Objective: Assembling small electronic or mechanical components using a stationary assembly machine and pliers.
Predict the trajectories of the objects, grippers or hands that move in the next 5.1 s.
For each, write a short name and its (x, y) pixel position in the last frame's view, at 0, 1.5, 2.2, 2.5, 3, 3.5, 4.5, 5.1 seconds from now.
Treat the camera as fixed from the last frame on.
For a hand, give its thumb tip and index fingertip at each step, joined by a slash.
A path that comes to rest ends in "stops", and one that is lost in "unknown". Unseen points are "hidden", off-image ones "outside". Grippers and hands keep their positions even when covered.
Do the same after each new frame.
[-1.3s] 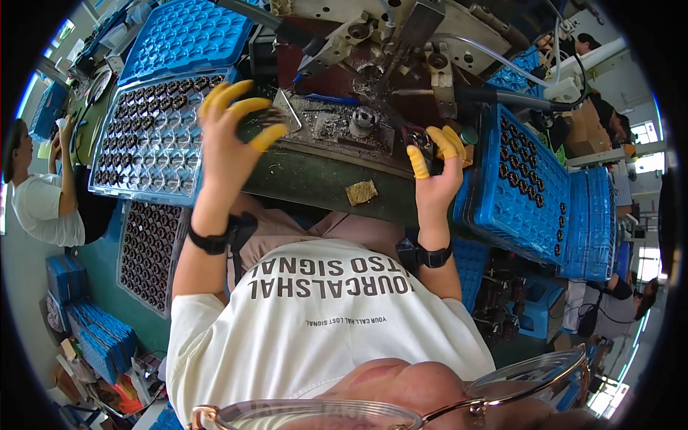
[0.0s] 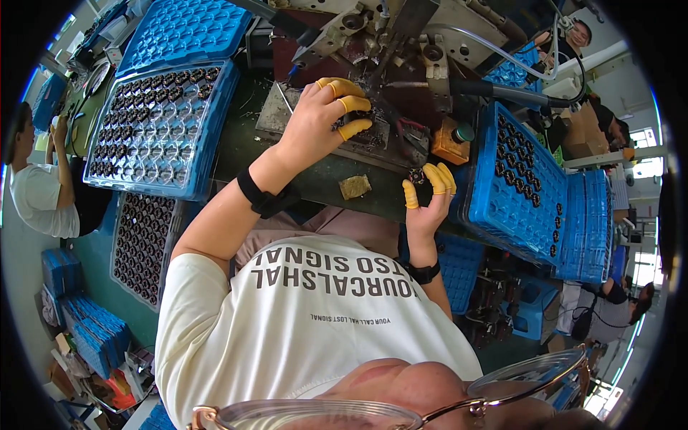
small round black component: (418, 176) (379, 139) (361, 141) (360, 142) (352, 138) (354, 135) (450, 142) (450, 140)
left hand: (364, 125)/(368, 103) (363, 125)/(358, 89) (346, 120)/(346, 97) (344, 120)/(348, 99) (344, 120)/(350, 100) (339, 117)/(349, 98) (365, 122)/(358, 92) (191, 100)/(193, 81)
right hand: (402, 180)/(426, 169) (365, 151)/(384, 122) (347, 156)/(364, 125) (345, 157)/(362, 126) (342, 152)/(357, 122) (340, 148)/(360, 118) (439, 147)/(460, 138) (438, 146)/(459, 137)

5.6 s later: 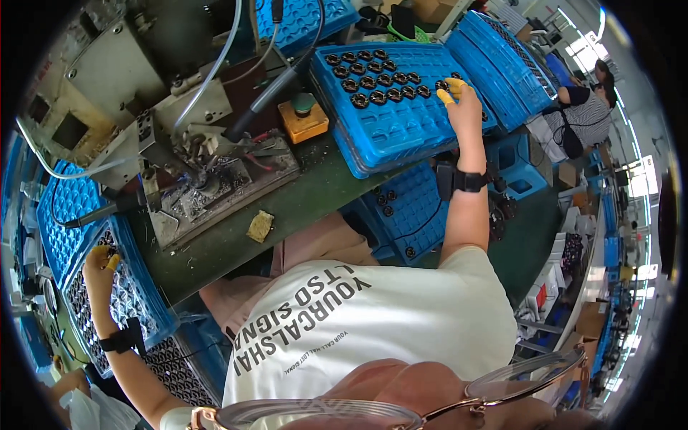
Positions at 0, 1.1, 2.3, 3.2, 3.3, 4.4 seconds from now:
small round black component: (205, 181) (205, 181) (205, 181) (202, 172) (208, 167) (307, 172)
small round black component: (111, 253) (136, 273) (136, 272) (138, 273) (137, 272) (201, 177)
left hand: (111, 257)/(104, 248) (147, 271)/(128, 266) (149, 271)/(129, 266) (148, 268)/(131, 263) (148, 268)/(131, 262) (223, 180)/(202, 165)
right hand: (443, 94)/(448, 80) (450, 87)/(458, 76) (458, 92)/(459, 80) (207, 184)/(208, 153) (210, 180)/(211, 149) (300, 183)/(309, 159)

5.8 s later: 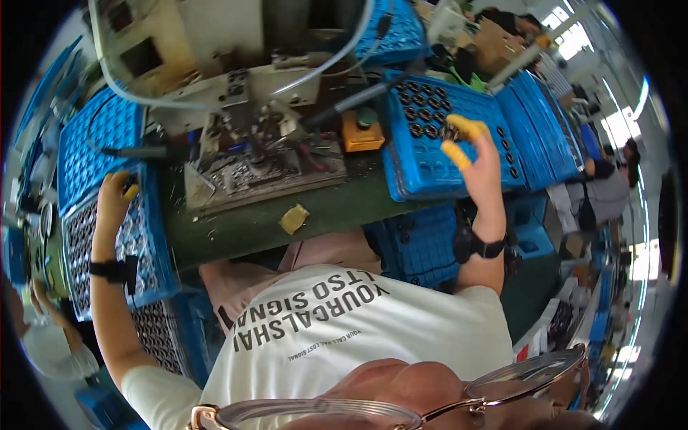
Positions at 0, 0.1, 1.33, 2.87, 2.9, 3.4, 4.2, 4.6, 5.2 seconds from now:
small round black component: (451, 132) (484, 130) hidden hidden hidden hidden hidden hidden hidden
small round black component: (258, 147) (258, 147) (258, 147) (265, 150) (266, 148) (352, 183) (344, 190) stops
small round black component: (130, 182) (133, 175) (153, 220) (159, 221) (159, 222) (251, 151) (267, 148) stops
left hand: (132, 183)/(129, 167) (133, 181)/(129, 168) (162, 226)/(146, 208) (169, 225)/(154, 216) (169, 226)/(154, 216) (265, 163)/(246, 138) (283, 159)/(264, 135) (282, 159)/(264, 132) (271, 172)/(248, 139)
right hand: (436, 160)/(444, 134) (479, 139)/(485, 124) (341, 200)/(334, 188) (276, 159)/(286, 128) (278, 158)/(289, 128) (352, 190)/(365, 169) (343, 197)/(356, 178) stops

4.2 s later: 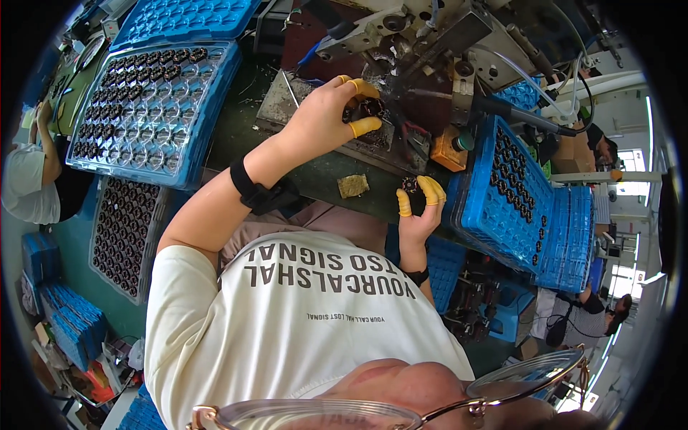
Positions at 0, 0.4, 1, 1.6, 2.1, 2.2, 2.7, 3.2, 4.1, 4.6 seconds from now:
small round black component: (410, 185) (408, 186) (410, 185) (459, 145) (522, 189) (533, 196) (533, 185) hidden hidden hidden
small round black component: hidden hidden hidden hidden (187, 56) (196, 51) (153, 78) (198, 107) (213, 115) (212, 113)
left hand: (375, 126)/(370, 94) (376, 125)/(373, 91) (359, 131)/(359, 88) (183, 81)/(190, 66) (187, 58)/(184, 49) (192, 54)/(189, 45) (152, 91)/(152, 65) (197, 123)/(194, 93) (217, 127)/(210, 103) (216, 124)/(209, 102)
right hand: (397, 189)/(420, 180) (395, 190)/(418, 180) (398, 188)/(421, 178) (448, 149)/(466, 144) (519, 197)/(530, 188) (530, 197)/(537, 191) (531, 185)/(534, 178) (534, 188)/(534, 178) (402, 190)/(404, 179) (401, 187)/(404, 177)

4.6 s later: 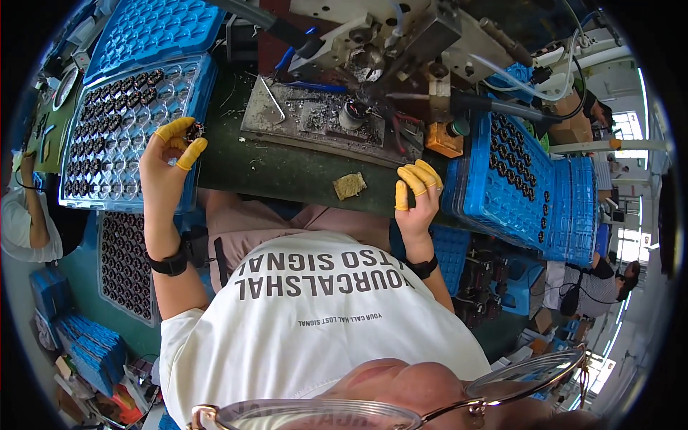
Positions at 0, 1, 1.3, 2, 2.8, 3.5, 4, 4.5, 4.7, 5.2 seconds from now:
small round black component: (355, 110) (415, 177) (401, 184) (401, 187) (421, 150) (447, 146) (358, 140) (353, 128) (360, 129) (376, 132)
small round black component: (195, 131) (339, 104) (356, 102) (357, 104) (355, 102) (360, 106) (357, 104) (358, 101) (360, 102) (364, 105)
left hand: (201, 142)/(190, 121) (345, 119)/(341, 87) (361, 120)/(354, 89) (363, 120)/(354, 91) (359, 124)/(364, 106) (342, 120)/(346, 97) (337, 112)/(344, 93) stops
right hand: (398, 180)/(401, 169) (400, 180)/(421, 165) (388, 187)/(409, 172) (385, 189)/(407, 174) (401, 152)/(428, 135) (432, 148)/(455, 135) (345, 152)/(364, 119) (340, 142)/(359, 109) unknown

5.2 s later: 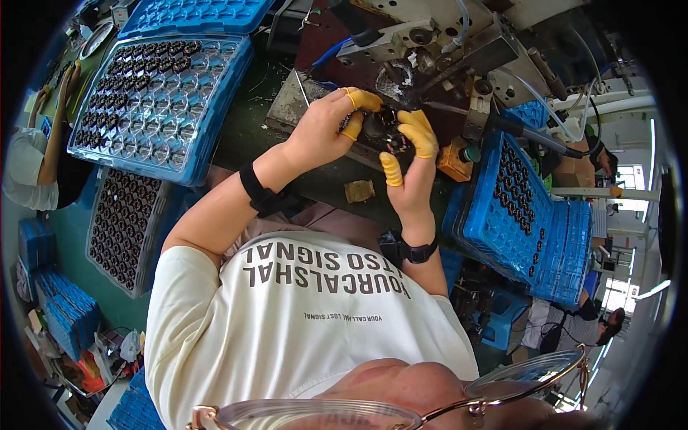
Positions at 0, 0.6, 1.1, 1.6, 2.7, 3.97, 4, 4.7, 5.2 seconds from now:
small round black component: (397, 142) (451, 165) (520, 180) (530, 179) hidden hidden hidden hidden hidden
small round black component: (388, 116) (378, 119) (378, 119) (378, 119) (378, 119) (384, 116) (384, 115) (428, 199) (425, 198)
small round black component: hidden hidden (171, 64) (167, 59) (216, 106) (223, 110) (224, 111) (378, 112) (379, 112)
left hand: (358, 117)/(375, 105) (268, 119)/(275, 98) (170, 71)/(168, 59) (169, 67)/(168, 48) (223, 119)/(215, 94) (230, 122)/(222, 99) (230, 122)/(223, 99) (385, 129)/(381, 97) (386, 132)/(381, 100)
right hand: (381, 150)/(406, 125) (442, 164)/(460, 155) (508, 185)/(520, 175) (527, 179)/(532, 175) (404, 201)/(411, 190) (375, 131)/(404, 109) (377, 131)/(406, 110) (413, 199)/(435, 193) (410, 198)/(433, 193)

